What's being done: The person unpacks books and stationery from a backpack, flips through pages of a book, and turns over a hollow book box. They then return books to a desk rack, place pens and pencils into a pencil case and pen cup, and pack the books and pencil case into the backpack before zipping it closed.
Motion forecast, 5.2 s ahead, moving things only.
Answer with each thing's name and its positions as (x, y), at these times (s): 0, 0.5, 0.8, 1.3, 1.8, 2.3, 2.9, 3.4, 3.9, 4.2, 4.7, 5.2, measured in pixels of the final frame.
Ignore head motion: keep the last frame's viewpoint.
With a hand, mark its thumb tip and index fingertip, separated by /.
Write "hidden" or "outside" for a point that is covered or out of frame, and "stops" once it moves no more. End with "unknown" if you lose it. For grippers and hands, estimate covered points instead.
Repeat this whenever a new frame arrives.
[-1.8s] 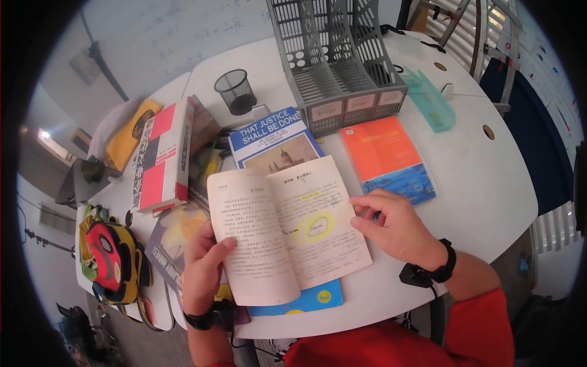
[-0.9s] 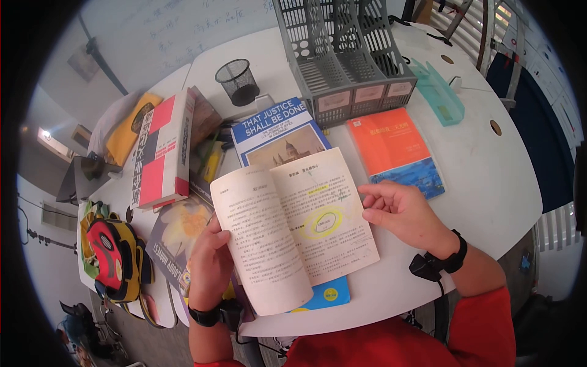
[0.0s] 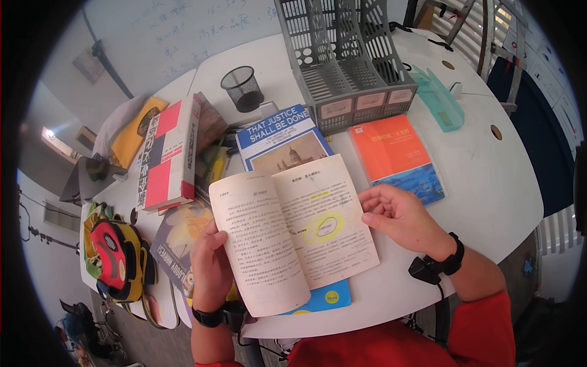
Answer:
paperback book with yellow highlighting: (291, 233) (291, 232) (290, 233) (290, 233) (291, 233) (290, 234) (289, 235) (289, 237) (291, 238) (291, 237) (308, 233) (321, 219)
left hand: (219, 233)/(239, 209) (219, 234)/(239, 209) (218, 234)/(239, 207) (217, 234)/(237, 206) (220, 234)/(239, 208) (218, 234)/(236, 207) (214, 236)/(233, 208) (216, 233)/(234, 210) (220, 232)/(239, 216) (217, 230)/(238, 212) (213, 234)/(232, 218) (238, 225)/(252, 220)
right hand: (364, 218)/(360, 201) (366, 222)/(361, 208) (364, 222)/(361, 217) (364, 221)/(360, 216) (365, 221)/(360, 215) (366, 217)/(364, 215) (366, 215)/(365, 214) (367, 221)/(362, 194) (365, 234)/(359, 191) (364, 233)/(355, 190) (383, 225)/(364, 206) (390, 195)/(370, 183)

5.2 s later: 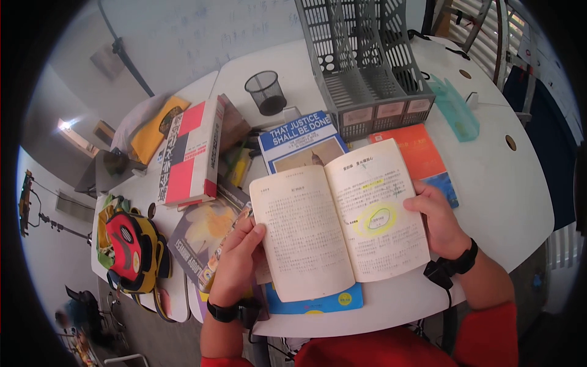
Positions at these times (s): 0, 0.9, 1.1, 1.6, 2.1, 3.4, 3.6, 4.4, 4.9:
paperback book with yellow highlighting: (340, 222) (345, 230) (366, 221) (348, 224) stops
left hand: (259, 224)/(273, 220) (279, 218)/(301, 218) (315, 206)/(334, 209) (265, 211)/(274, 214) (269, 216)/(283, 209) stops
right hand: (406, 202)/(388, 190) (399, 204)/(402, 177) (396, 209)/(392, 201) (405, 198)/(404, 206) (400, 196)/(403, 205) (406, 195)/(405, 203) stops

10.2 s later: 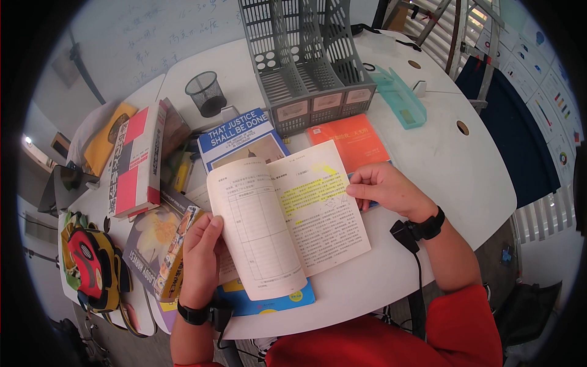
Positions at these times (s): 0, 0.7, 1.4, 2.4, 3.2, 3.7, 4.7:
paperback book with yellow highlighting: (286, 219) (289, 219) (284, 222) (276, 226) stops
left hand: (214, 216)/(229, 221) (218, 219)/(230, 222) (216, 216)/(222, 205) (206, 215)/(213, 219) (200, 217)/(205, 219) (197, 218)/(202, 220) (194, 216)/(197, 219)

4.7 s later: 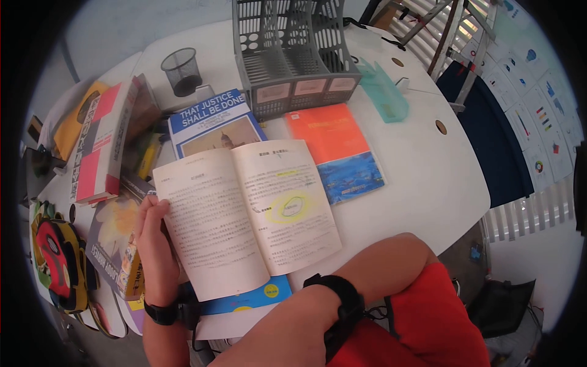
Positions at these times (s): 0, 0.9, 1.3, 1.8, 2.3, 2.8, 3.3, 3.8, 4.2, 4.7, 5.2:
paperback book with yellow highlighting: (250, 215) (246, 216) (248, 214) (246, 218) (261, 205) (263, 207) stops
left hand: (160, 204)/(164, 207) (167, 201)/(171, 206) (169, 202)/(174, 209) (165, 200)/(172, 203) (171, 201)/(177, 206) (181, 197)/(187, 205) stops
right hand: outside (268, 163)/(266, 132) (275, 155)/(271, 133) (326, 134)/(296, 147) (344, 177)/(320, 160) (341, 174)/(321, 163) (337, 166)/(317, 162) stops

